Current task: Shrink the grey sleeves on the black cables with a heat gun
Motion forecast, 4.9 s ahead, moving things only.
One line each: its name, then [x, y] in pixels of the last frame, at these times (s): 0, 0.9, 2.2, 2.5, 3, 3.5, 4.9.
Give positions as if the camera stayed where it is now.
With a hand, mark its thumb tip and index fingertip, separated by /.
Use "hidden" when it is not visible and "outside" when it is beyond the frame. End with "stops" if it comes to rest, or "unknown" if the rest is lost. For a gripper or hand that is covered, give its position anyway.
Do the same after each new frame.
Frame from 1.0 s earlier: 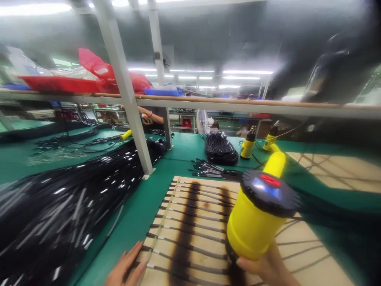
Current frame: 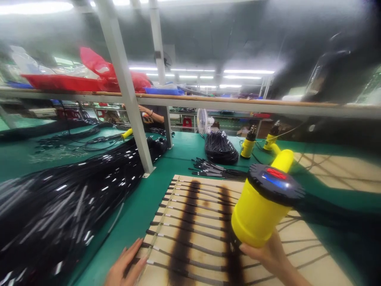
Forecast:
yellow and black heat gun: [262, 204] [263, 204] [263, 204] [261, 206] [263, 222] [265, 214] [266, 230]
right hand: [241, 246]/[243, 229] [242, 245]/[244, 227] [243, 247]/[245, 225] [243, 247]/[244, 225] [242, 270]/[244, 243] [242, 261]/[245, 241] outside/[241, 258]

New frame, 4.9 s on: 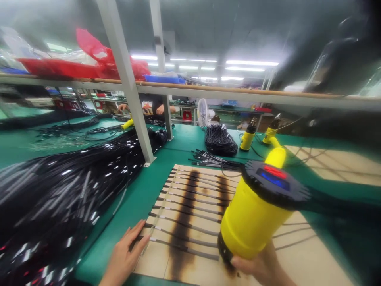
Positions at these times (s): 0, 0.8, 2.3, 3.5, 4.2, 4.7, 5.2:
yellow and black heat gun: [258, 209] [269, 211] [271, 213] [273, 206] [269, 200] [270, 208] [266, 199]
right hand: [235, 259]/[234, 233] [243, 253]/[244, 232] [246, 255]/[246, 237] [248, 243]/[249, 222] [247, 235]/[248, 214] [247, 240]/[247, 219] [244, 238]/[246, 217]

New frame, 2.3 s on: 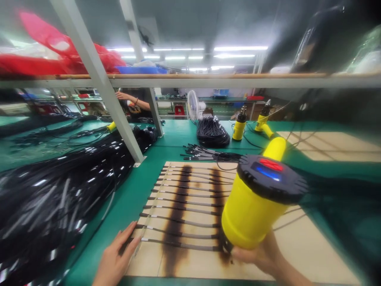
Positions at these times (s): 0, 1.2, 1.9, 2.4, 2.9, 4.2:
yellow and black heat gun: [257, 203] [259, 197] [255, 191] [256, 199] [252, 190] [251, 183]
right hand: [232, 250]/[233, 231] [235, 237]/[236, 215] [233, 229]/[235, 208] [233, 235]/[233, 212] [231, 232]/[233, 210] [227, 218]/[231, 200]

